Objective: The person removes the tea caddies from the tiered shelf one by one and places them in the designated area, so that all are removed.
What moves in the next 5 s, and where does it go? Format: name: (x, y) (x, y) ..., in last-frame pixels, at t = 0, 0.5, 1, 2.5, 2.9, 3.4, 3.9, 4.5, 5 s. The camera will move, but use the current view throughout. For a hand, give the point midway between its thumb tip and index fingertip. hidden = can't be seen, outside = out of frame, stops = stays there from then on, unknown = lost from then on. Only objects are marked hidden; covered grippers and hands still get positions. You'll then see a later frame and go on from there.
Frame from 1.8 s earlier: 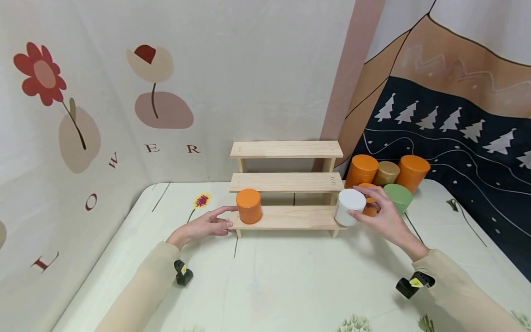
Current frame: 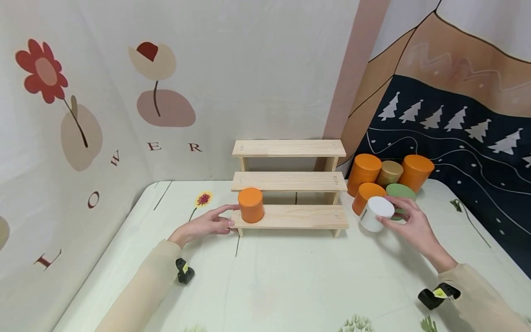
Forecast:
white tea caddy: (377, 214) (377, 217) (376, 220) (377, 225) stops
right hand: (376, 208) (376, 212) (377, 216) (369, 197) (360, 197) (345, 197) (328, 200) (310, 202) (292, 203)

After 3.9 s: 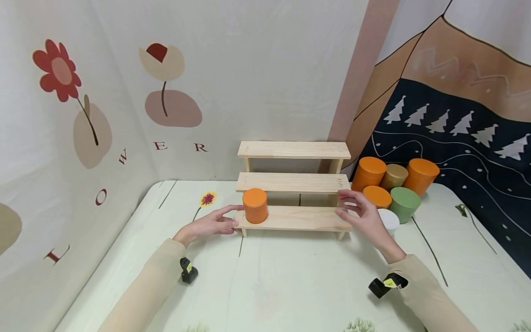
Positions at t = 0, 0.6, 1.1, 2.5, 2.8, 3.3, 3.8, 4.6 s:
orange tea caddy: (256, 206) (256, 206) (256, 206) (255, 205) (255, 205) (256, 208) (264, 209) (279, 207)
right hand: (332, 201) (314, 203) (296, 204) (253, 203) (250, 200) (250, 201) (258, 204) (274, 201)

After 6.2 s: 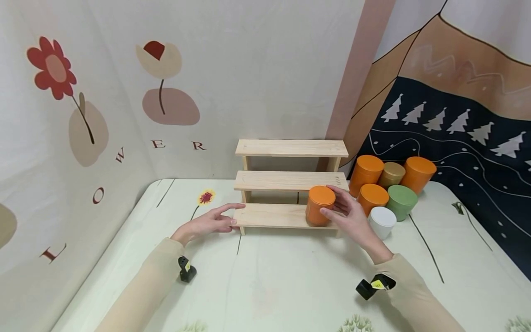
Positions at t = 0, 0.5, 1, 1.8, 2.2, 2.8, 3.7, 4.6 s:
orange tea caddy: (319, 206) (333, 206) (345, 206) (364, 202) (372, 201) (386, 202) (410, 201) (415, 212)
right hand: (318, 198) (332, 198) (344, 197) (365, 194) (375, 194) (388, 194) (414, 195) (419, 205)

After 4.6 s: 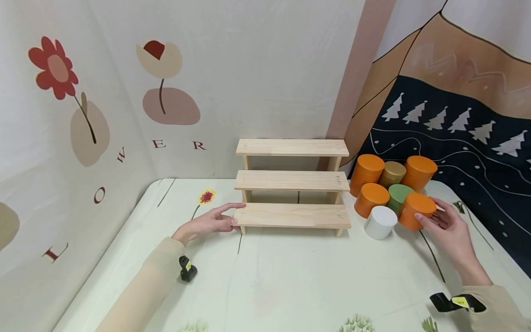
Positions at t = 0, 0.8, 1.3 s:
orange tea caddy: (416, 211) (412, 222) hidden
right hand: (420, 205) (414, 215) unknown

